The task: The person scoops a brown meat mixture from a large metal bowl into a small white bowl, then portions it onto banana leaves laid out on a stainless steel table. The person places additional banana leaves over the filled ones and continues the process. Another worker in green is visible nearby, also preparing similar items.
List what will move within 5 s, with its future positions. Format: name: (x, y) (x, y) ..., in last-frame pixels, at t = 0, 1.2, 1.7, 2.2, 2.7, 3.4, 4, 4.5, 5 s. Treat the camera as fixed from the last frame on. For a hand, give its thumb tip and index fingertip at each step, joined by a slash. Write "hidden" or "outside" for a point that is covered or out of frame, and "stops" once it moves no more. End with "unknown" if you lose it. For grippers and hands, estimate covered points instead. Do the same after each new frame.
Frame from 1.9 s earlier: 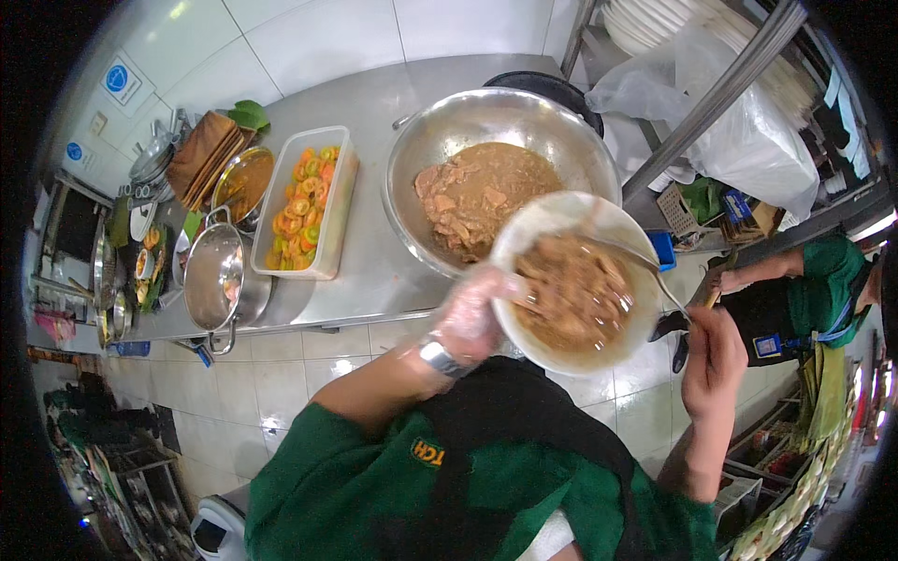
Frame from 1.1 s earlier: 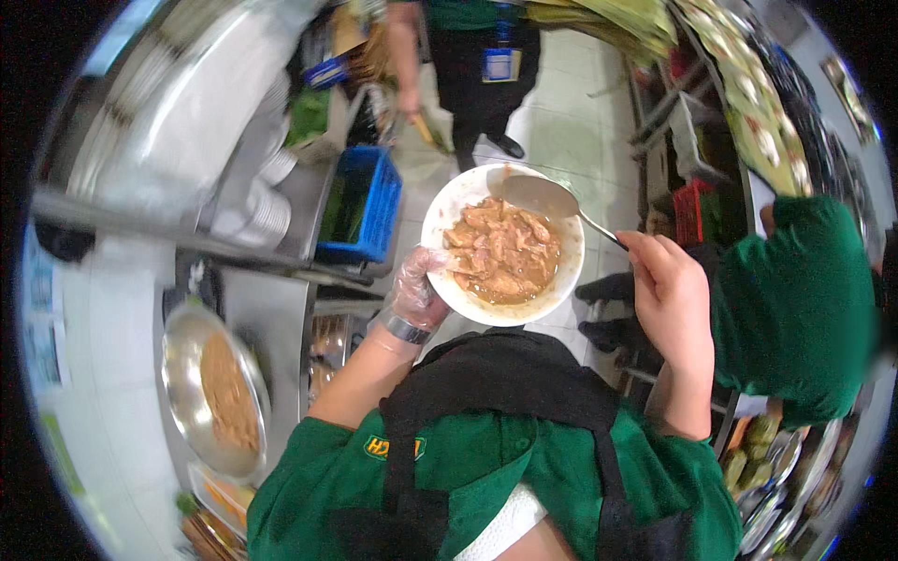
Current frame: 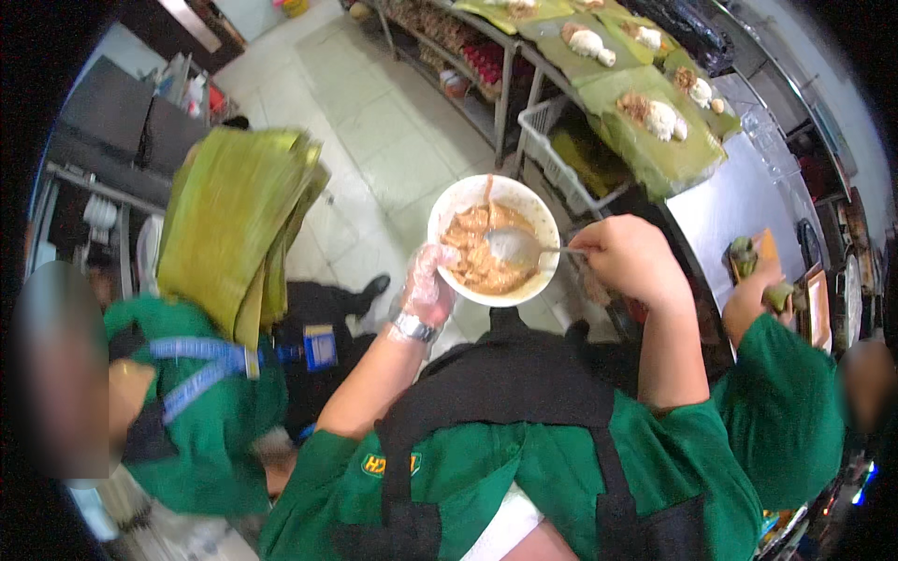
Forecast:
small white bowl of meat: (494, 240) (443, 8) (404, 9) outside outside outside outside outside outside
metal serving spoon: (537, 248) outside outside outside outside outside outside outside outside
left hand: (447, 250)/(461, 227) (414, 7)/(433, 11) (375, 6)/(388, 12) outside outside outside outside outside outside
right hand: (595, 253)/(583, 246) outside outside outside outside outside outside outside outside

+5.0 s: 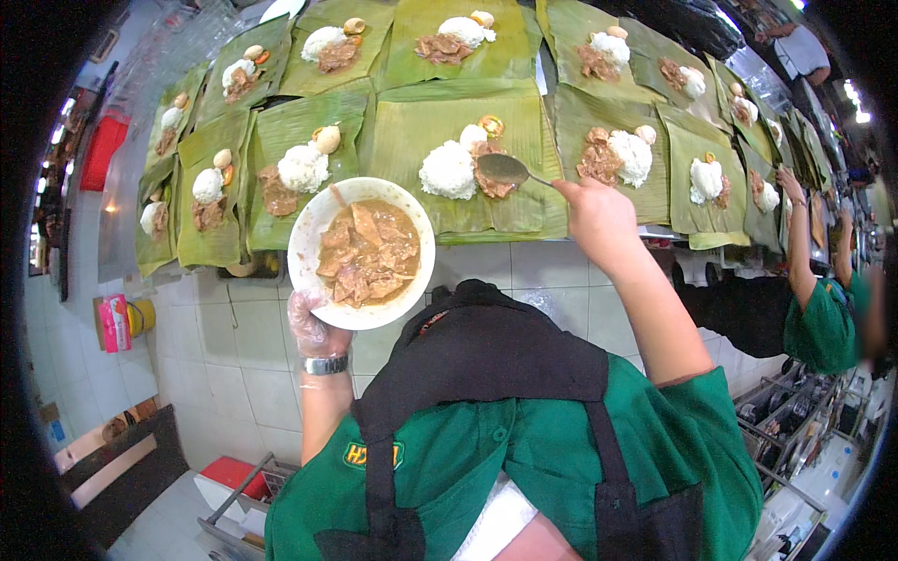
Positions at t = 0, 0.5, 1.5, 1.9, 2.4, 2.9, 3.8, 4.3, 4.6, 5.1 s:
small white bowl of meat: (361, 252) (359, 263) (399, 243) (428, 242) (438, 256) (414, 265) (472, 257) (490, 284) (490, 316) (528, 406)
metal serving spoon: (526, 173) (546, 169) (513, 177) (488, 216) (480, 220) (555, 169) (525, 252) (539, 303) (527, 353) (540, 441)
left hand: (309, 295)/(323, 249) (307, 309)/(321, 259) (341, 285)/(360, 240) (389, 284)/(385, 228) (395, 295)/(394, 233) (359, 306)/(376, 256) (413, 295)/(437, 242) (427, 294)/(464, 251) (438, 311)/(471, 292) (491, 395)/(520, 380)
right hand: (580, 204)/(561, 185) (584, 193)/(575, 182) (598, 204)/(579, 188) (564, 225)/(545, 213) (547, 228)/(528, 222) (614, 199)/(600, 184) (573, 275)/(555, 253) (546, 290)/(522, 254) (541, 350)/(532, 332) (554, 441)/(551, 406)

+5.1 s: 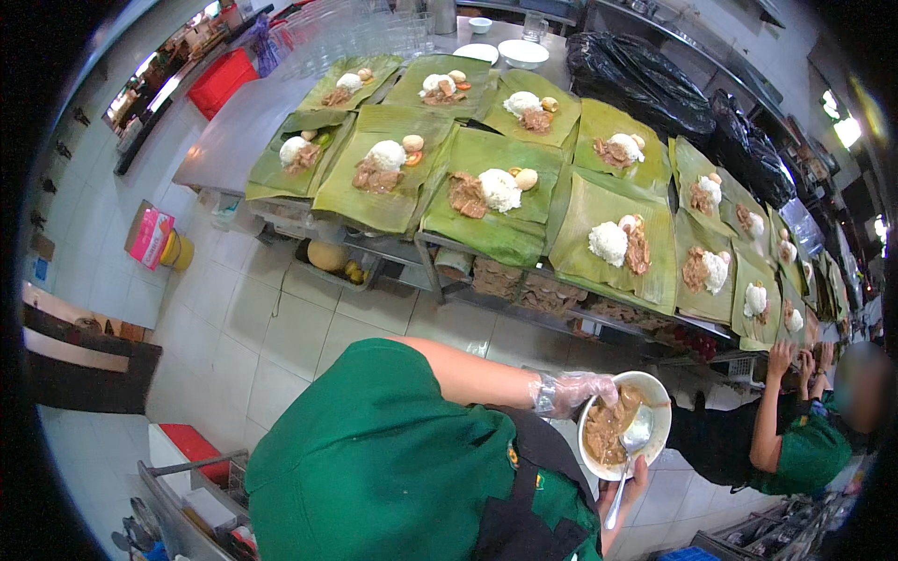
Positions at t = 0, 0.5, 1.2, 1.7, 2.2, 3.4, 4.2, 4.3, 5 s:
small white bowl of meat: (624, 425) (569, 506) (565, 507) (575, 506) (595, 503) (745, 483) (797, 429) (802, 418) (820, 340)
metal serving spoon: (629, 457) (571, 549) (548, 546) (565, 544) (591, 540) (754, 505) (808, 442) (813, 431) (832, 351)
left hand: (613, 399)/(624, 400) (573, 495)/(579, 493) (591, 491)/(585, 499) (592, 492)/(590, 492) (610, 487)/(610, 487) (765, 467)/(756, 471) (811, 413)/(806, 417) (815, 402)/(810, 406) (834, 308)/(832, 305)
right hand: (640, 458)/(630, 438) (582, 545)/(582, 526) (556, 541)/(565, 526) (568, 539)/(571, 520) (595, 535)/(598, 514) (763, 500)/(755, 492) (809, 438)/(804, 433) (815, 427)/(809, 421) (832, 349)/(827, 344)

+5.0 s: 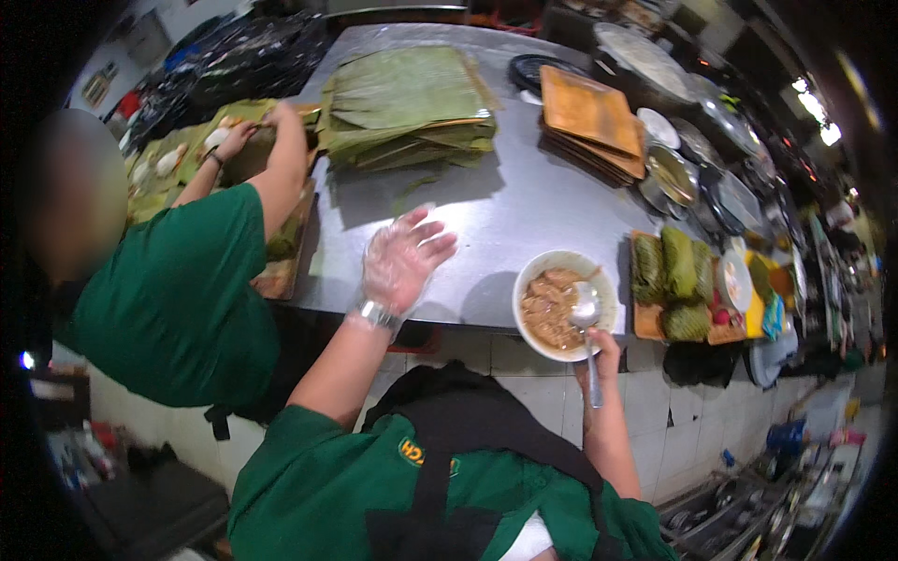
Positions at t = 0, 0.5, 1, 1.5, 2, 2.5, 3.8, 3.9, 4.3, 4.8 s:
small white bowl of meat: (564, 304) (560, 240) (580, 194) (591, 188) stops
metal serving spoon: (588, 341) (586, 264) (601, 218) (608, 210) stops
dark green banana leaf sheets: (408, 91) (408, 91) (408, 91) (408, 91) (399, 88) (396, 86) (462, 247) stops
left hand: (394, 230)/(424, 218) (425, 203)/(430, 241) (423, 276)/(434, 303) (418, 259)/(386, 236) (401, 253)/(367, 233) (399, 255)/(376, 231) (392, 289)/(380, 265) (392, 286)/(381, 261) (391, 286)/(382, 266) (399, 267)/(391, 252)
right hand: (592, 332)/(583, 315) (590, 255)/(578, 250) (615, 205)/(599, 208) (614, 190)/(628, 160) (480, 97)/(490, 102) (477, 106)/(480, 109) (545, 291)/(552, 287) (543, 282)/(544, 276) (557, 258)/(543, 246) (583, 269)/(579, 260)

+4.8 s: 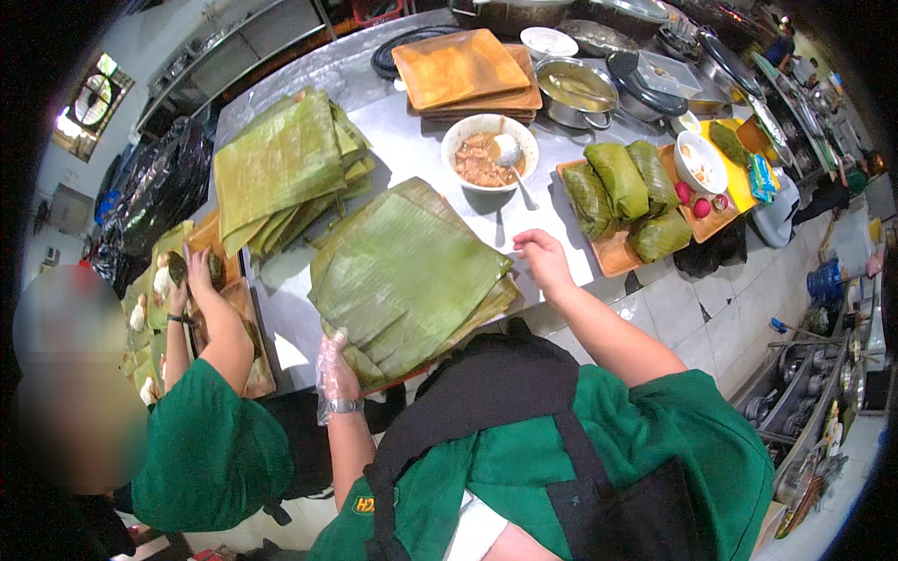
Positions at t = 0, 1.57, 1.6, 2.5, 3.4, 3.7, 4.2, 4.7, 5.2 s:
small white bowl of meat: (490, 153) (477, 173) (468, 184) (351, 385) (314, 423) (316, 424) (316, 428) (299, 450) (304, 455)
metal serving spoon: (514, 170) (522, 183) (516, 193) (378, 361) (331, 398) (333, 397) (335, 400) (320, 425) (323, 430)
dark green banana leaf sheets: (407, 280) (443, 247) stops
yellow-green banana leaf sheets: (278, 164) (278, 164) (278, 164) (271, 173) (267, 172) (266, 174) (276, 171) (314, 262) (336, 316)
left hand: (340, 335)/(334, 320) (396, 248)/(392, 237) (394, 250)/(396, 238) (328, 422)/(329, 395) (305, 464)/(300, 435) (308, 462)/(304, 437) (311, 466)/(305, 442) (295, 493)/(284, 466) (298, 498)/(288, 468)
right hand: (520, 244)/(513, 235) (528, 177)/(520, 181) (521, 189)/(513, 194) (321, 133)/(339, 117) (306, 126)/(314, 117) (303, 123)/(313, 114) (312, 109)/(319, 107) (346, 179)/(343, 168) (368, 250)/(373, 229)

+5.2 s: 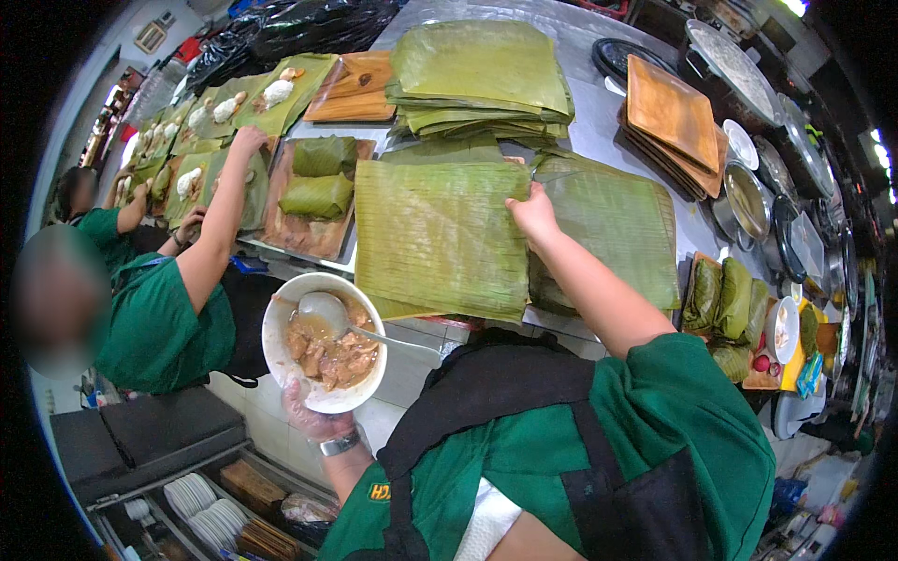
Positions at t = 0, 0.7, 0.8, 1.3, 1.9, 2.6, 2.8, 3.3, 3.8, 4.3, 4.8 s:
small white bowl of meat: (324, 342) (351, 320) (368, 306) (382, 291) (305, 353) (307, 343) (305, 347) (303, 353) (308, 349) (401, 268) (442, 255)
metal serving spoon: (361, 331) (390, 310) (410, 301) (424, 290) (337, 338) (340, 329) (337, 332) (335, 339) (341, 334) (436, 262) (492, 234)
left hand: (292, 381)/(296, 344) (314, 356)/(322, 321) (336, 346)/(343, 317) (335, 320)/(350, 284) (281, 390)/(283, 360) (282, 382)/(284, 352) (279, 388)/(283, 355) (279, 393)/(281, 360) (284, 389)/(285, 361) (364, 295)/(367, 268) (403, 257)/(403, 238)
right hand: (509, 201)/(523, 186) (465, 251)/(468, 208) (477, 249)/(481, 212) (559, 91)/(570, 75) (541, 65)/(557, 59) (530, 50)/(532, 39) (529, 55)/(543, 43) (530, 68)/(550, 63) (518, 32)/(547, 15) (474, 294)/(485, 273) (559, 274)/(538, 247)

